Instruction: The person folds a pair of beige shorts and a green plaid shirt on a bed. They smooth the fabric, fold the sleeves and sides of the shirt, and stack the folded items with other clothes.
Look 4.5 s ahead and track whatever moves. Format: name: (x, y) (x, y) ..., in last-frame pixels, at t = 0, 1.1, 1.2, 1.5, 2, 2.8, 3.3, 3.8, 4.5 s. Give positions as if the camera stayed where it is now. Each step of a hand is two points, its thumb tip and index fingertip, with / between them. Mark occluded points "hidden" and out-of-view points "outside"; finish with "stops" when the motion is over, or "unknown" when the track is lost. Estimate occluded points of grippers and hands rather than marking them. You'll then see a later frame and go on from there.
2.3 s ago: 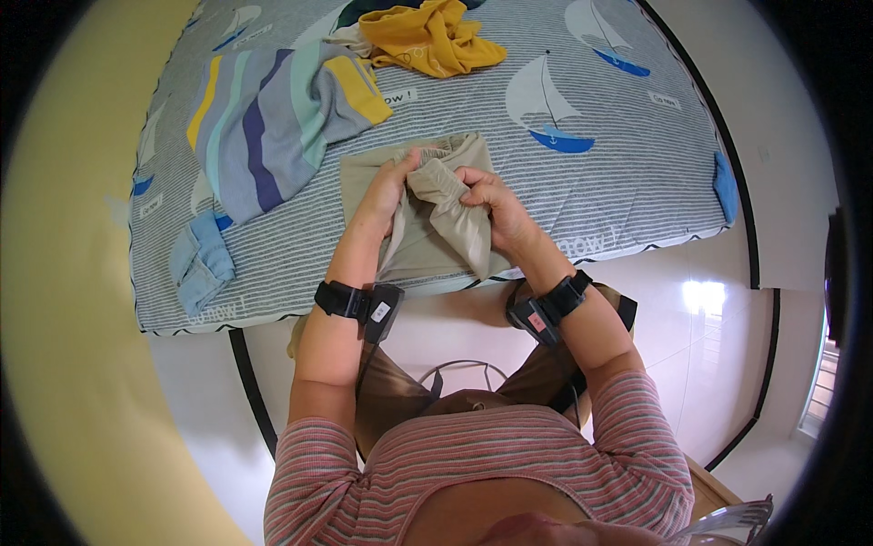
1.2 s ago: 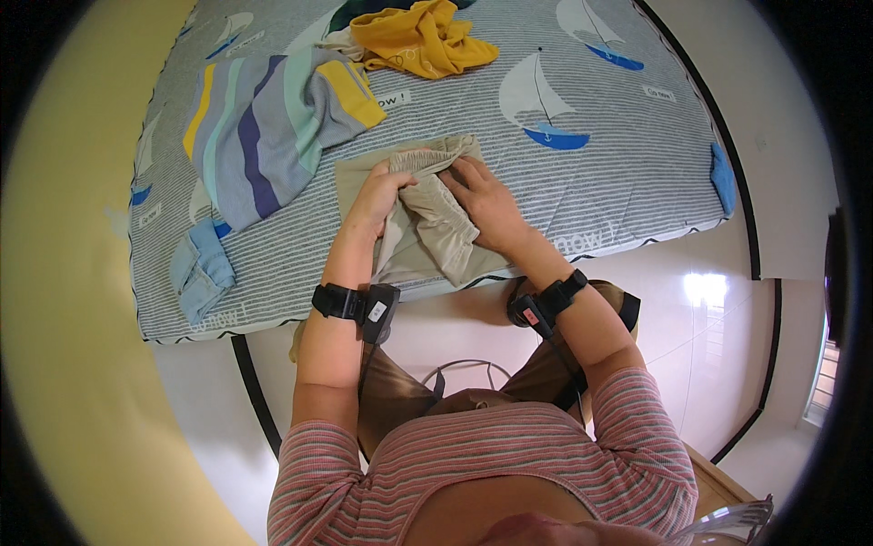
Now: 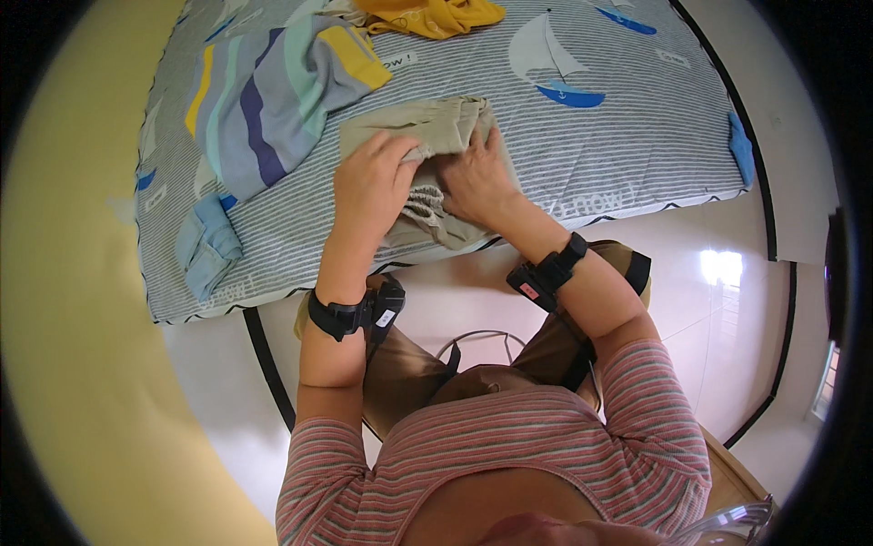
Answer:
left hand: (410, 167)/(413, 148) (393, 162)/(390, 151) (392, 162)/(390, 149) (409, 177)/(411, 152) (422, 187)/(427, 159) (442, 194)/(440, 155) (433, 200)/(444, 158) (438, 196)/(447, 159) (432, 197)/(434, 167)
right hand: (443, 190)/(442, 143) (419, 241)/(396, 179) (412, 237)/(392, 179) (401, 223)/(395, 178) (400, 221)/(397, 206) (412, 199)/(403, 166) (427, 179)/(415, 140) (408, 207)/(391, 166) unknown

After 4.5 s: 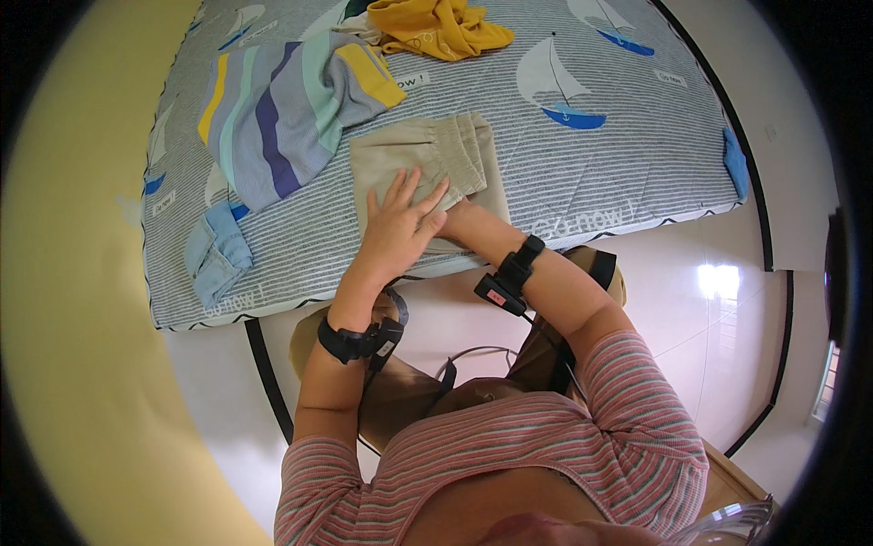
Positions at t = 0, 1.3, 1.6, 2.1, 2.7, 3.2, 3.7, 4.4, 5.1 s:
beige shorts: (430, 180) (431, 186) (424, 186) (422, 188) (369, 209) (349, 219) (241, 269) (239, 263) (239, 263)
light blue denim shorts: (217, 253) (217, 253) (217, 253) (217, 253) (217, 253) (224, 253) (158, 291) (207, 260) (201, 272)
left hand: (443, 213)/(444, 185) (431, 207)/(410, 161) (394, 189)/(356, 154) (378, 193)/(382, 185) (218, 243)/(209, 242) (209, 267)/(216, 267) (160, 317)/(163, 307) (200, 282)/(176, 298) (334, 139)/(330, 134)

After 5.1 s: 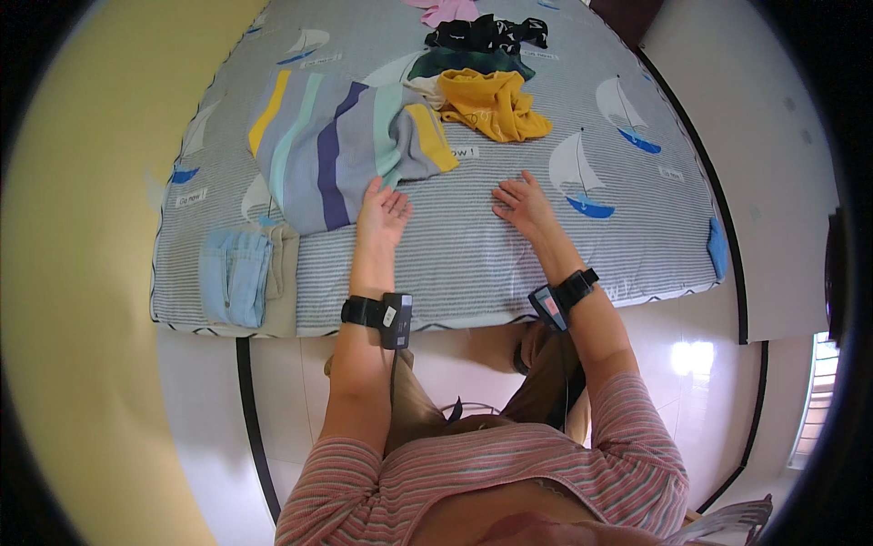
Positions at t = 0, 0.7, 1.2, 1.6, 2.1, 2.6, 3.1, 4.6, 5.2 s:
yellow shirt with lettering: (491, 105) (491, 105) (493, 106) (495, 115) (522, 166) (522, 166) (522, 166) (522, 166) (532, 185)
cream garment: (426, 90) (426, 90) (426, 90) (426, 90) (426, 90) (426, 90) (426, 90) (426, 90) (468, 154)
green plaid shirt: (467, 63) (467, 63) (467, 63) (467, 63) (467, 63) (467, 63) (467, 63) (459, 70) (468, 121)
black garment with white print: (484, 34) (484, 34) (484, 34) (484, 34) (484, 34) (484, 34) (484, 34) (484, 34) (496, 65)
left hand: (388, 187)/(380, 180) (340, 173)/(322, 158) (371, 177)/(371, 166) (394, 170)/(398, 163) (412, 181)/(425, 180) (356, 153)/(370, 150) (131, 191)/(164, 188) (398, 144)/(407, 150) (410, 136)/(419, 139)
right hand: (509, 181)/(524, 175) (508, 159)/(529, 137) (503, 152)/(516, 137) (543, 157)/(540, 144) (619, 231)/(603, 215) (729, 263)/(714, 220) (807, 243)/(800, 223) (473, 97)/(467, 48) (499, 135)/(491, 115)

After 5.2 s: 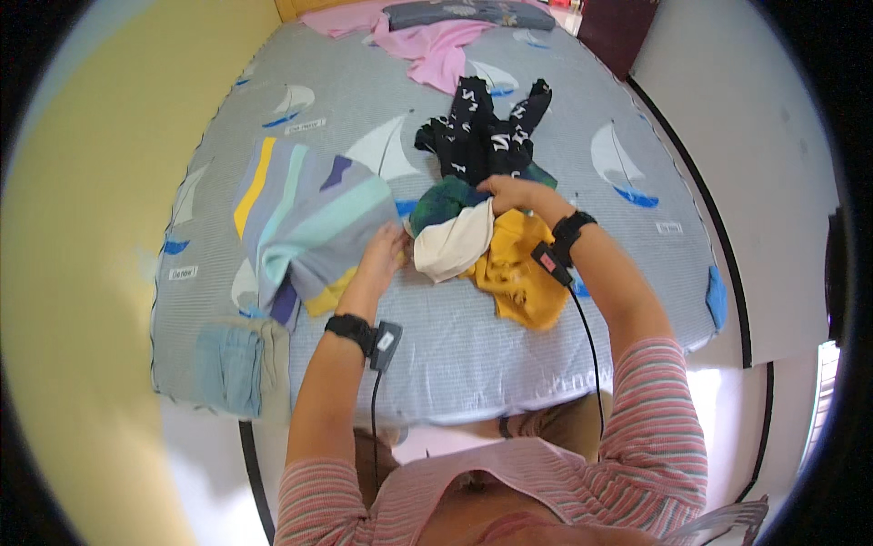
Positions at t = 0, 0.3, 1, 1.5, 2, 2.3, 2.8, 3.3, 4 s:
yellow shirt with lettering: (518, 270) (545, 300) (542, 286) (618, 262) (629, 317) stops
cream garment: (452, 242) (492, 316) (488, 312) (488, 312) (488, 312) (486, 321) (505, 310) (609, 242) (615, 248)
green plaid shirt: (453, 199) (457, 251) (480, 233) (475, 234) (488, 251) (457, 231) (448, 225) (472, 237) (506, 325)
black garment with white print: (480, 136) (497, 175) (495, 207) stops
left hand: (393, 222)/(403, 222) (417, 266)/(434, 270) (463, 298)/(442, 269) (394, 277)/(388, 266) (433, 293)/(441, 290) (362, 268)/(368, 247) (370, 266)/(368, 248) (393, 258)/(395, 240) (496, 402)/(496, 409)
right hand: (485, 214)/(476, 190) (528, 267)/(525, 217) (528, 284)/(532, 265) (653, 269)/(655, 260) (509, 308)/(508, 276) (521, 296)/(515, 307) (538, 293)/(531, 259) (635, 263)/(646, 246) (541, 306)/(550, 282)

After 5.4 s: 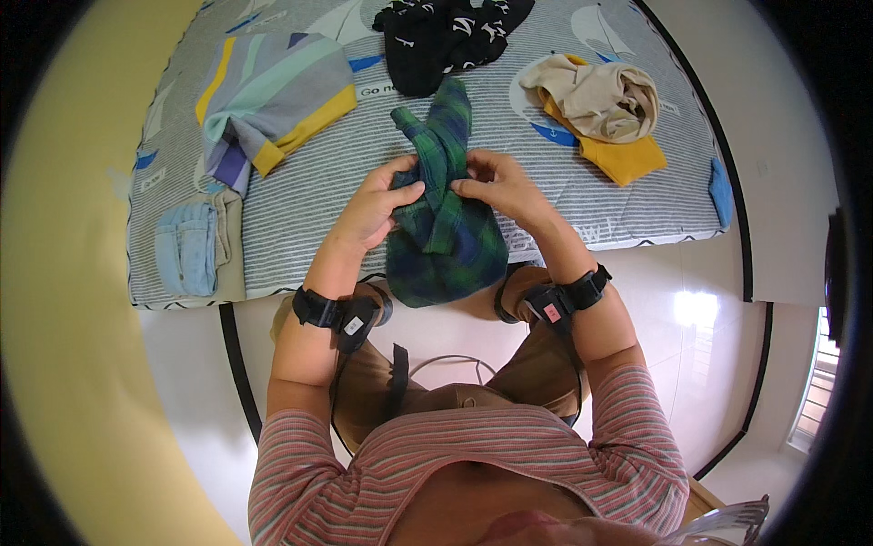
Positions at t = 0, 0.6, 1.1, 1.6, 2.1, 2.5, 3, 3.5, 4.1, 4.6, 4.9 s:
green plaid shirt: (443, 205) (437, 181) (442, 161) (425, 185) (420, 192) (417, 204) stops
left hand: (424, 183)/(433, 161) (360, 156)/(368, 127) (346, 145)/(343, 129) (257, 163)/(274, 149) (333, 212)/(341, 181) (328, 186)/(319, 160) (354, 197)/(363, 181) (360, 184)/(359, 182) (349, 171)/(334, 159) (346, 181)/(341, 159) (350, 183)/(347, 165)
right hand: (448, 191)/(452, 170) (502, 123)/(485, 117) (532, 124)/(523, 130) (463, 183)/(457, 171) (507, 212)/(510, 211) (496, 171)/(495, 161) (432, 162)/(414, 133) (425, 176)/(416, 164) (485, 122)/(488, 110) (491, 140)/(501, 130) (546, 85)/(564, 73)

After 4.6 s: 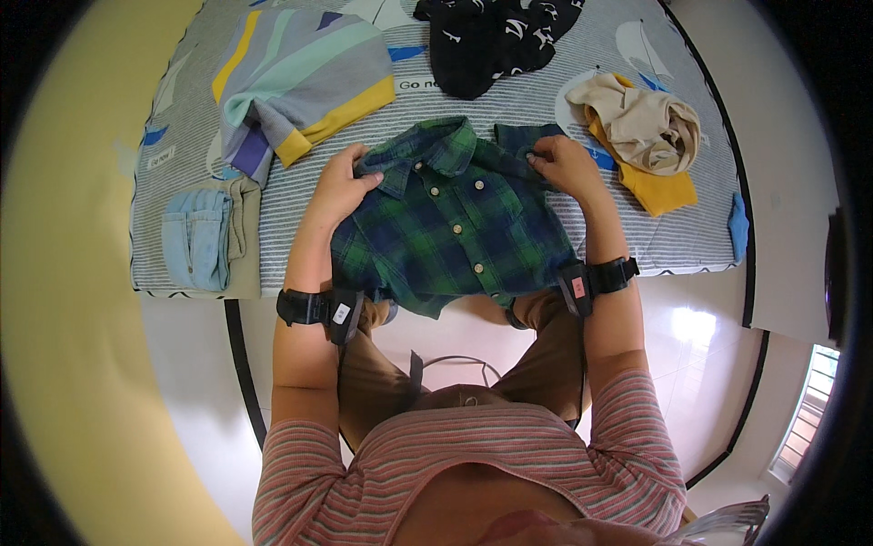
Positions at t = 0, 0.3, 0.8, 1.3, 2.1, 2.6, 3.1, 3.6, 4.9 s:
left hand: (380, 179)/(375, 154) (386, 183)/(384, 162) (400, 196)/(401, 177) (397, 186)/(382, 178) (389, 181)/(389, 182) (378, 163)/(387, 151) (439, 180)/(437, 164) (435, 163)/(435, 151) (412, 170)/(421, 153)
right hand: (535, 153)/(544, 143) (601, 108)/(620, 99) (468, 141)/(462, 143) (469, 173)/(461, 153) (473, 157)/(479, 161) (496, 134)/(491, 140) (472, 140)/(470, 139) (465, 149)/(452, 135) (474, 150)/(471, 135)

